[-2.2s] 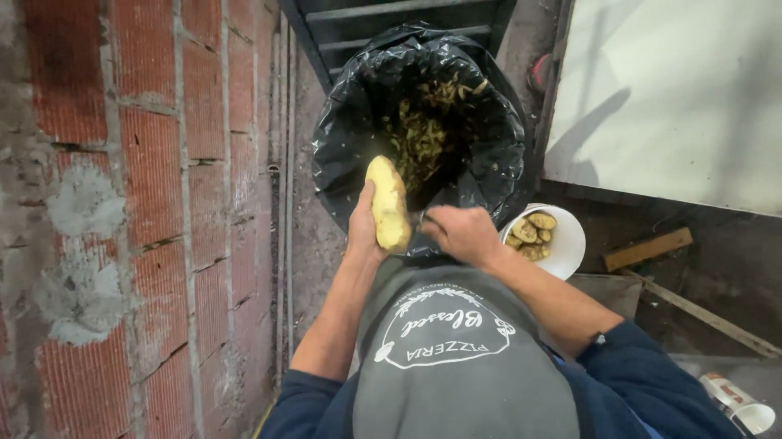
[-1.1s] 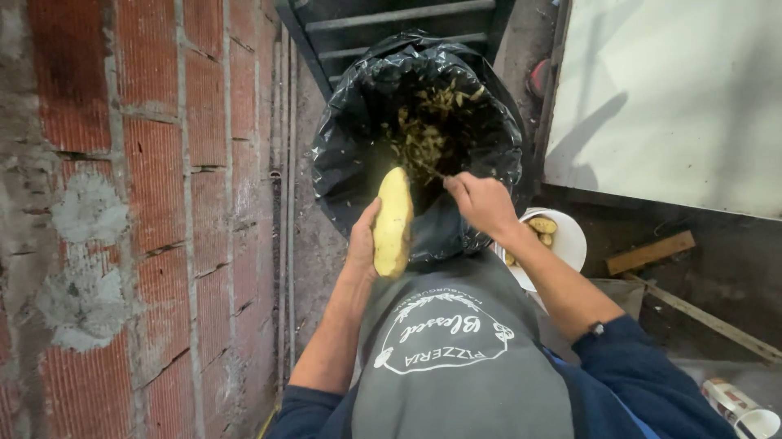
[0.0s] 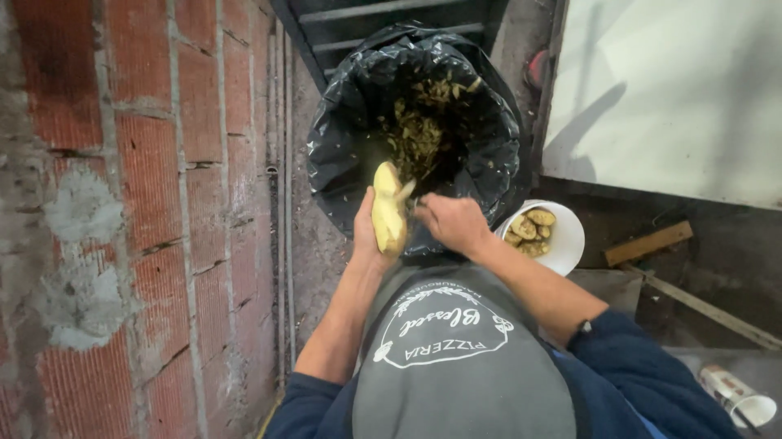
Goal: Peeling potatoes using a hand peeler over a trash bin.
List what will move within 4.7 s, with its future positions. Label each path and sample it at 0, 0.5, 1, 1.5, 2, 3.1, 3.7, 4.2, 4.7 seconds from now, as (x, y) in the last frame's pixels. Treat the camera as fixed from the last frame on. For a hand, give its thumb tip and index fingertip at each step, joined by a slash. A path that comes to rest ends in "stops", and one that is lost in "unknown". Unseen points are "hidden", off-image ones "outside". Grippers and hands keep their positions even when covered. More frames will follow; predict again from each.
large, partly peeled potato: (389, 210) (392, 216) (395, 232) (389, 206) (397, 219) (388, 215) (395, 219) (386, 209) (399, 225)
metal hand peeler: (413, 206) (428, 176) (445, 171) (422, 218) (426, 174) (413, 200) (421, 179) (423, 200) (426, 181)
left hand: (368, 191)/(394, 191) (380, 194)/(406, 206) (382, 201)/(405, 199) (368, 183)/(401, 191) (377, 201)/(406, 210) (370, 193)/(404, 201) (376, 199)/(409, 206) (367, 195)/(402, 196) (375, 203)/(413, 210)
right hand: (415, 212)/(425, 209) (431, 182)/(442, 185) (453, 175)/(462, 185) (425, 225)/(430, 219) (431, 181)/(446, 185) (414, 203)/(430, 203) (421, 185)/(434, 186) (427, 206)/(432, 202) (425, 185)/(443, 189)

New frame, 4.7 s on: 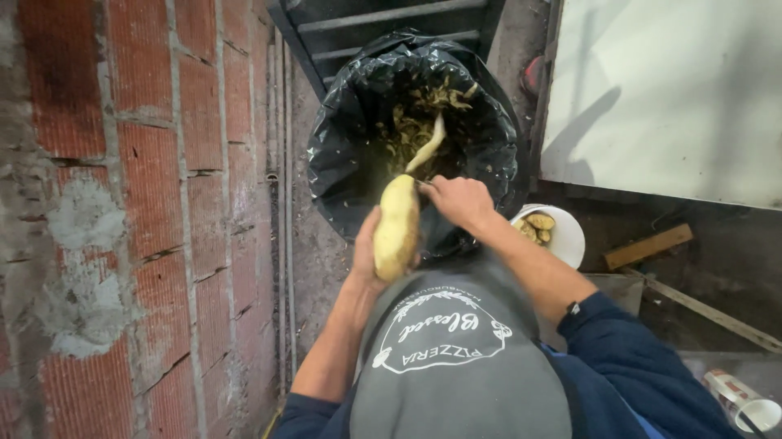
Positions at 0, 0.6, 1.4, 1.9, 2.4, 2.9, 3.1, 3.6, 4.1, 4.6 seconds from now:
large, partly peeled potato: (396, 228) (381, 210) (391, 217) (384, 212) (376, 217) (377, 217) (385, 221) (387, 222) (373, 212) (374, 208)
metal hand peeler: (423, 184) (402, 238) (436, 177) (415, 215) (398, 210) (399, 209) (402, 197) (417, 184) (424, 186) (405, 212)
left hand: (373, 206)/(410, 213) (358, 194)/(391, 190) (365, 200)/(406, 196) (358, 197)/(387, 190) (354, 198)/(385, 191) (356, 202)/(389, 201) (365, 204)/(391, 201) (364, 207)/(400, 202) (350, 195)/(385, 191) (348, 196)/(376, 189)
right hand: (422, 188)/(440, 192) (409, 248)/(420, 240) (439, 178)/(447, 186) (413, 225)/(432, 223) (404, 216)/(421, 214) (403, 216)/(419, 213) (405, 204)/(421, 204) (426, 186)/(433, 193) (436, 191)/(438, 209) (408, 220)/(421, 218)

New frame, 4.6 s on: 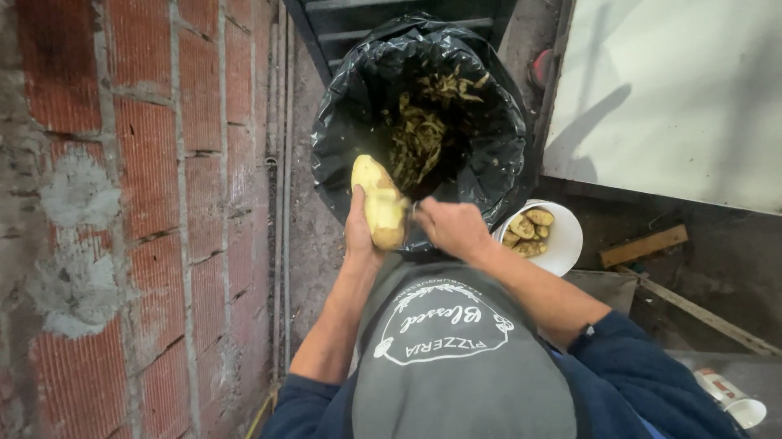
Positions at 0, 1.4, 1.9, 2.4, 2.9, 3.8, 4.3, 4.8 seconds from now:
large, partly peeled potato: (379, 202) (372, 200) (387, 204) (386, 220) (391, 226) (392, 231) (395, 235) (400, 227)
metal hand peeler: (411, 207) (400, 211) (425, 181) (410, 190) (435, 180) (437, 192) (431, 204) (427, 190)
left hand: (353, 189)/(382, 183) (348, 185)/(375, 180) (362, 191)/(393, 184) (370, 199)/(400, 204) (374, 208)/(398, 203) (395, 241)/(401, 205) (399, 242)/(406, 210) (411, 239)/(402, 194)
right hand: (414, 216)/(427, 214) (408, 218)/(421, 212) (432, 190)/(440, 189) (416, 199)/(430, 196) (443, 187)/(449, 186) (443, 197)/(447, 197) (434, 211)/(444, 208) (429, 197)/(444, 198)

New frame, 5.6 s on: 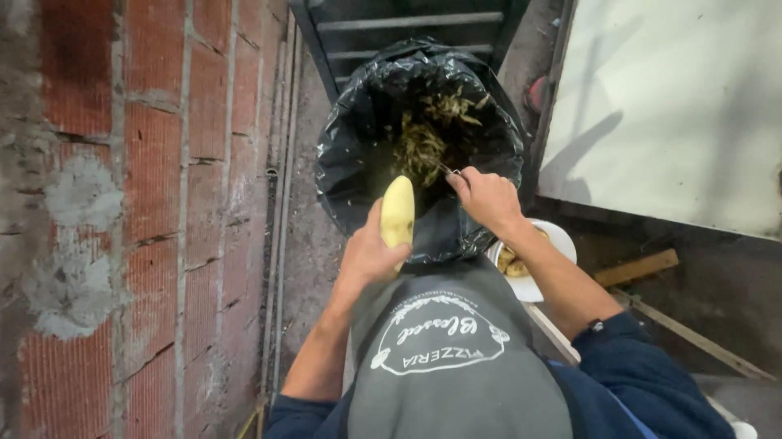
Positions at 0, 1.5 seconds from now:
left hand: (407, 244)/(381, 193) (404, 250)/(407, 213)

